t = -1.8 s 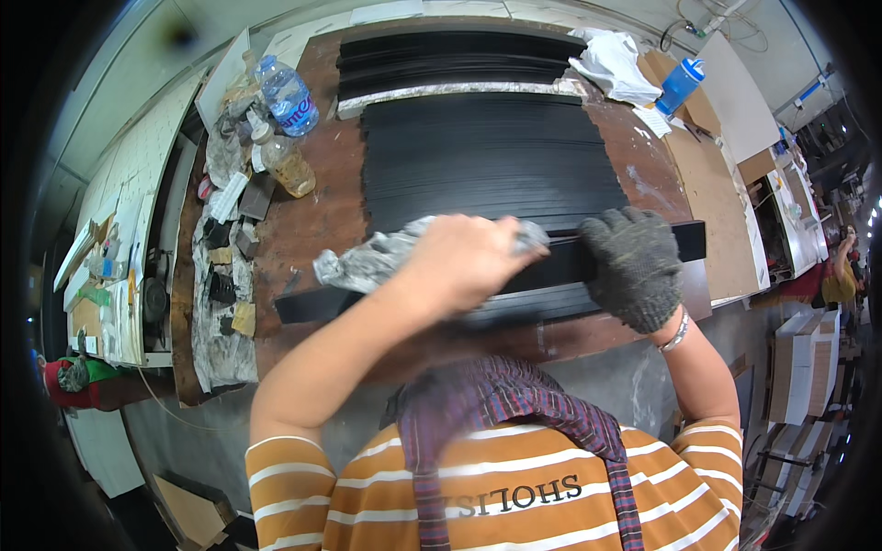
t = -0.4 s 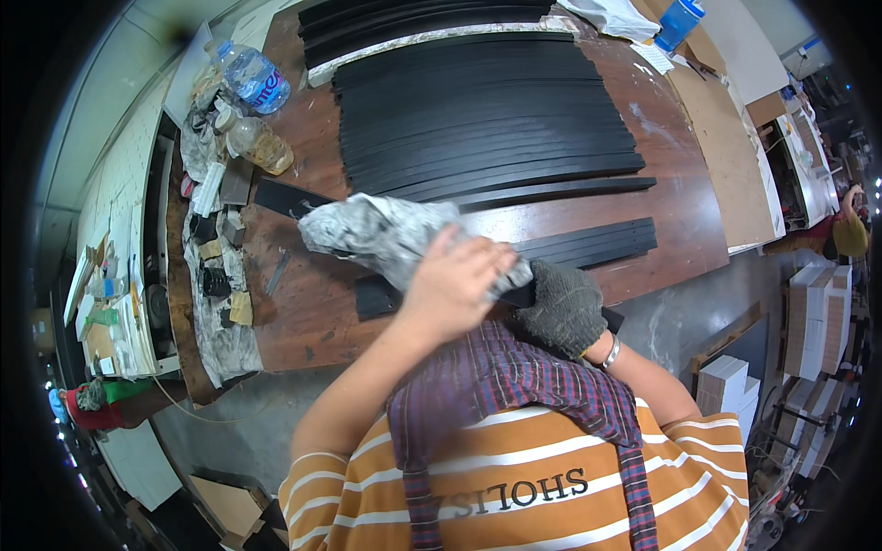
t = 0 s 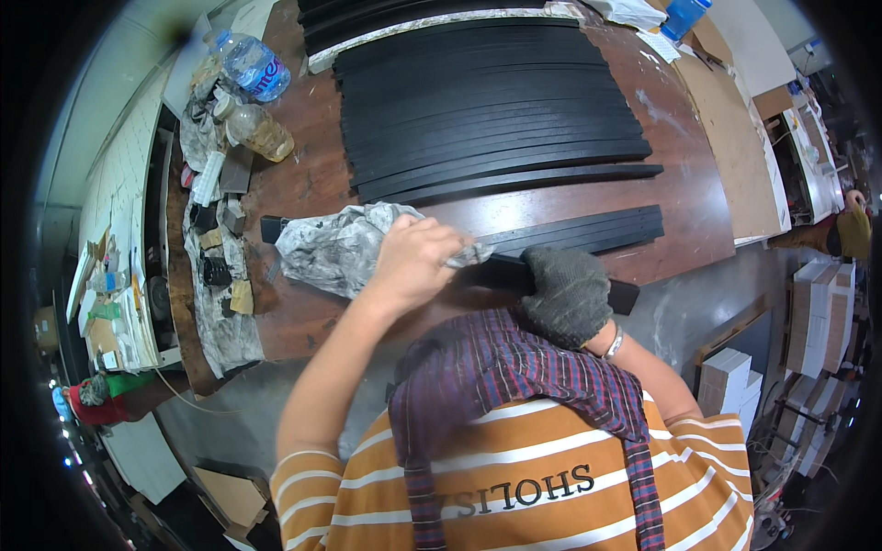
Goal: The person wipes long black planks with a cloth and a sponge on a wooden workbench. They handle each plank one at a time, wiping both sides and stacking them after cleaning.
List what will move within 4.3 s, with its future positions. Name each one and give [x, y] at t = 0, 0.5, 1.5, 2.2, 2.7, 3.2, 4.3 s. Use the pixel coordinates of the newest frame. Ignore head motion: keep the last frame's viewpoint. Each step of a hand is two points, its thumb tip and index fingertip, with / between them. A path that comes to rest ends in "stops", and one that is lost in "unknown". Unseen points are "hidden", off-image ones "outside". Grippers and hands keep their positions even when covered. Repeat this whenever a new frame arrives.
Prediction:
stained grey-white cloth: [342, 248] [348, 236] [289, 250] [374, 248] [334, 234] [375, 239] [333, 235]
long black plank: [462, 267] [459, 265] [490, 206] [459, 242] [469, 269] [458, 232] [444, 255]
left hand: [447, 261]/[456, 247] [456, 251]/[451, 245] [277, 214]/[284, 211] [333, 189]/[344, 193] [441, 247]/[440, 239] [463, 246]/[452, 223] [277, 179]/[278, 185]
right hand: [526, 292]/[532, 271] [533, 287]/[539, 267] [601, 304]/[615, 280] [510, 314]/[527, 286] [512, 317]/[522, 285] [492, 302]/[511, 269] [509, 320]/[522, 286]

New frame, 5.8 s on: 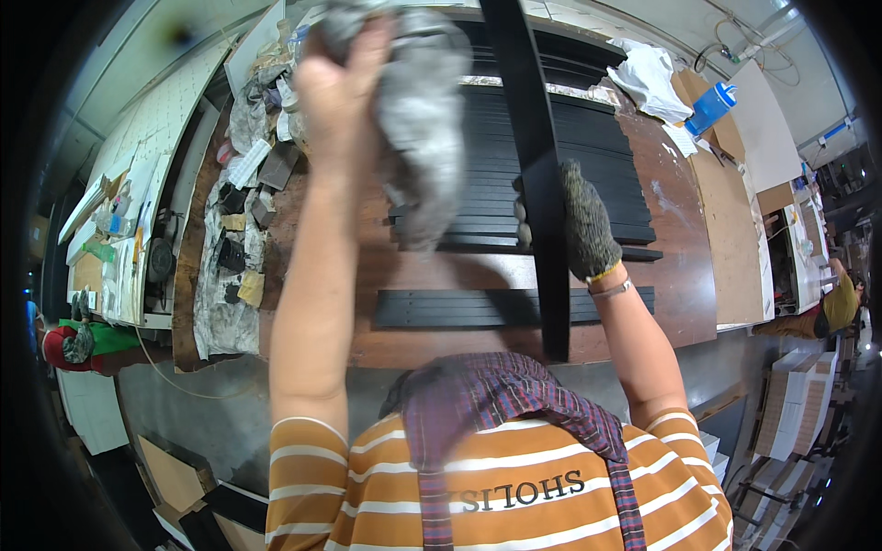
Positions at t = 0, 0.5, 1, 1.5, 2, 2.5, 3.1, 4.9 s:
stained grey-white cloth: [418, 110] [499, 312] [539, 286] [428, 236] [517, 302] [508, 302] [492, 316] [399, 254]
long black plank: [537, 165] [631, 189] [637, 195] [614, 223] [606, 225] [606, 218] [620, 232] [455, 245]
left hand: [388, 35]/[374, 32] [466, 313]/[497, 290] [492, 303]/[542, 278] [425, 230]/[423, 211] [517, 301]/[527, 287] [508, 304]/[513, 291] [493, 310]/[499, 301] [363, 210]/[368, 204]
right hand: [537, 203]/[527, 186] [695, 139]/[652, 126] [694, 175]/[646, 155] [689, 182]/[649, 169] [656, 188]/[605, 181] [664, 179]/[613, 169] [697, 182]/[659, 167] [542, 329]/[554, 278]

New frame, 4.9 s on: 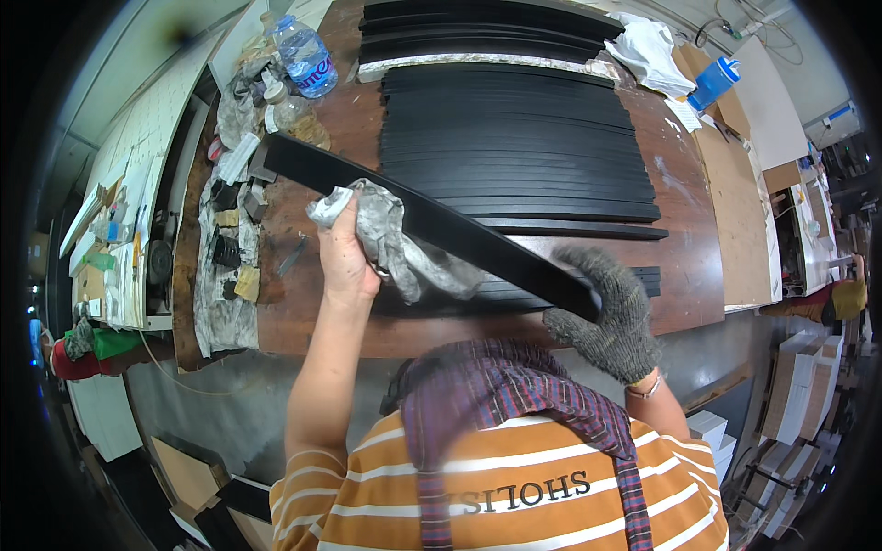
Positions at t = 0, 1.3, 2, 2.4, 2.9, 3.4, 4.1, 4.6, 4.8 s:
stained grey-white cloth: [389, 241] [359, 164] stops
long black plank: [444, 230] [463, 232] [433, 276] [415, 276] [418, 279] [414, 266] [429, 272] [438, 252] [438, 229]
yellow sponge: [248, 284] [248, 284] [248, 284] [260, 273] [333, 270] [391, 293] [279, 222] [378, 263] [445, 304]
left hand: [349, 198]/[354, 191] [440, 222]/[440, 220] [310, 265]/[309, 261] [275, 289]/[258, 271] [348, 293]/[359, 281] [372, 306]/[394, 295] [290, 247]/[296, 224] [381, 284]/[399, 268] [432, 309]/[460, 300]
right hand: [538, 317]/[550, 262] [527, 359]/[556, 308] [504, 352]/[513, 312] [489, 330]/[497, 320] [483, 321]/[498, 323] [490, 327]/[499, 320] [521, 336]/[526, 321] [523, 326]/[518, 309] [519, 301]/[512, 290]

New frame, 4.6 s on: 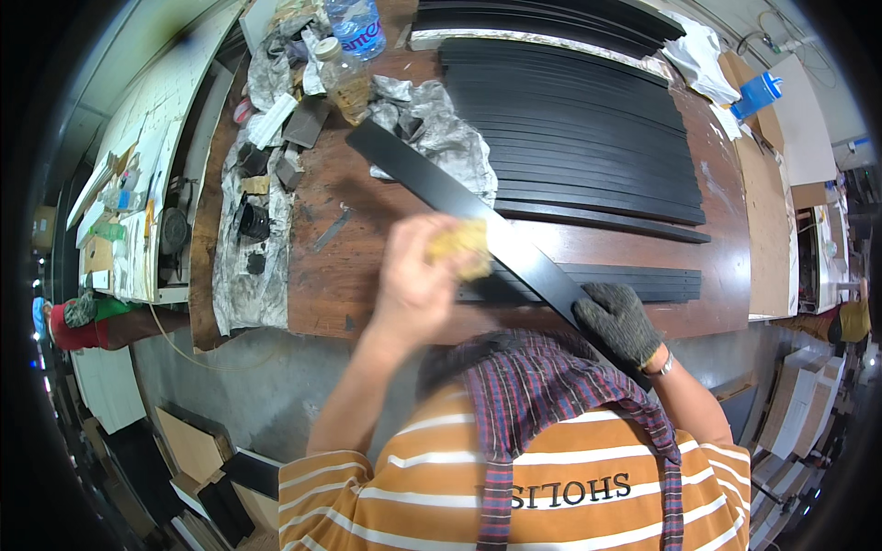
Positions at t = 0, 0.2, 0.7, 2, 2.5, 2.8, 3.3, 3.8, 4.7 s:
stained grey-white cloth: [438, 131] [438, 131] [438, 131] [442, 137] [563, 191] [439, 100] [502, 172] [398, 147] [493, 163]
long black plank: [499, 237] [501, 213] [549, 135] [568, 173] [541, 184] [516, 229] [522, 239] [550, 232] [528, 273]
yellow sponge: [460, 248] [535, 300] [607, 297] [265, 283] stops
left hand: [445, 268]/[472, 254] [504, 300]/[540, 293] [582, 320]/[603, 312] [443, 146]/[412, 104] [578, 272]/[590, 243] [423, 114]/[418, 96] [534, 233]/[557, 224] [387, 120]/[380, 115] [461, 175]/[455, 144]
right hand: [580, 320]/[577, 303] [579, 294]/[574, 283] [576, 165]/[572, 155] [612, 253]/[608, 262] [589, 269]/[588, 259] [597, 321]/[595, 309] [588, 338]/[604, 320] [618, 359]/[588, 343] [581, 352]/[580, 337]

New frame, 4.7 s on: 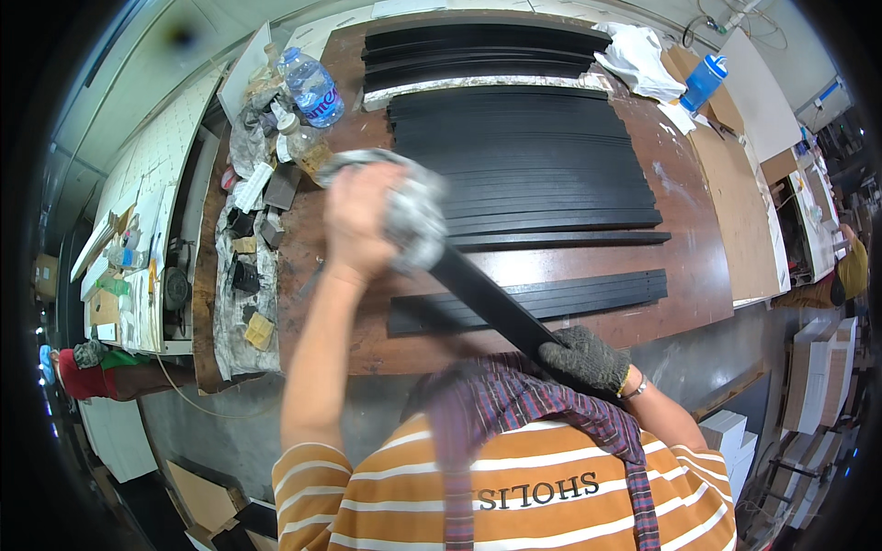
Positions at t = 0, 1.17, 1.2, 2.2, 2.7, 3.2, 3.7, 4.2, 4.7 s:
stained grey-white cloth: [407, 207] [355, 291] [365, 291] [385, 272] [366, 277] [334, 281] [338, 294] [490, 269] [457, 249]
long black plank: [489, 300] [534, 250] stops
long black plank: [531, 287] [531, 287] [531, 287] [531, 287] [531, 287] [528, 291] [533, 278] [479, 276] [496, 272]
left hand: [404, 220]/[395, 194] [335, 270]/[337, 264] [344, 267]/[346, 261] [373, 234]/[384, 243] [348, 245]/[356, 247] [316, 261]/[318, 254] [328, 277]/[324, 265] [499, 295]/[517, 255] [471, 269]/[468, 238]
right hand: [541, 365]/[542, 352] [590, 252]/[590, 236] [596, 246]/[597, 229] [667, 204]/[648, 198] [666, 214]/[662, 208] [600, 284]/[601, 275] [596, 260]/[604, 257] [574, 316]/[578, 284] [571, 330]/[578, 299]

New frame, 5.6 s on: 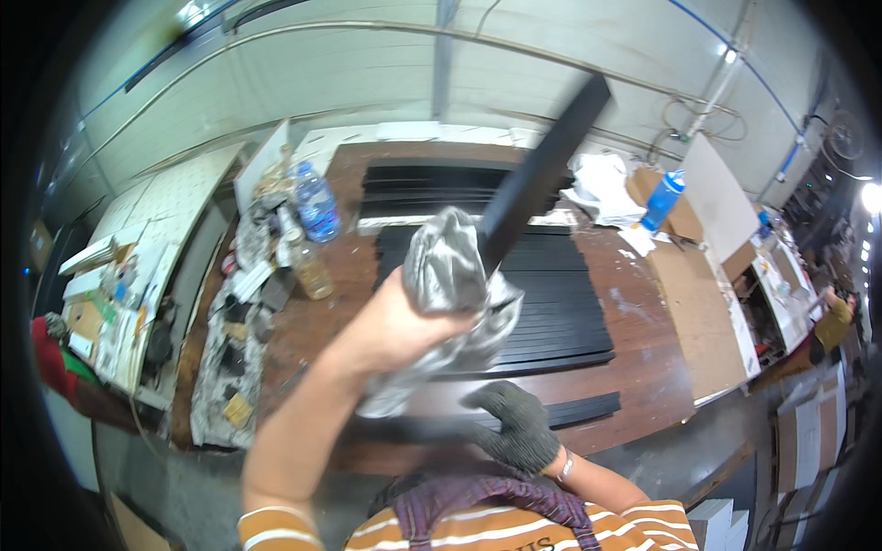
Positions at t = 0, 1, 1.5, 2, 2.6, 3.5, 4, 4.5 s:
stained grey-white cloth: [452, 296] [336, 315] [347, 323] [400, 360] [394, 375] [333, 324] [372, 366] [347, 333]
long black plank: [475, 262] [462, 352] [443, 370] [429, 368] [432, 395] [421, 396] [426, 383] [425, 395]
left hand: [468, 315]/[464, 286] [346, 333]/[344, 311] [365, 340]/[383, 324] [396, 346]/[387, 327] [382, 335]/[366, 328] [327, 291]/[310, 285] [328, 335]/[356, 323] [329, 304]/[333, 295]
right hand: [464, 428]/[470, 396] [576, 393]/[576, 370] [566, 415]/[565, 394] [511, 441]/[518, 415] [477, 464]/[489, 437] [478, 470]/[488, 443] [479, 459]/[491, 433] [478, 467]/[490, 441]

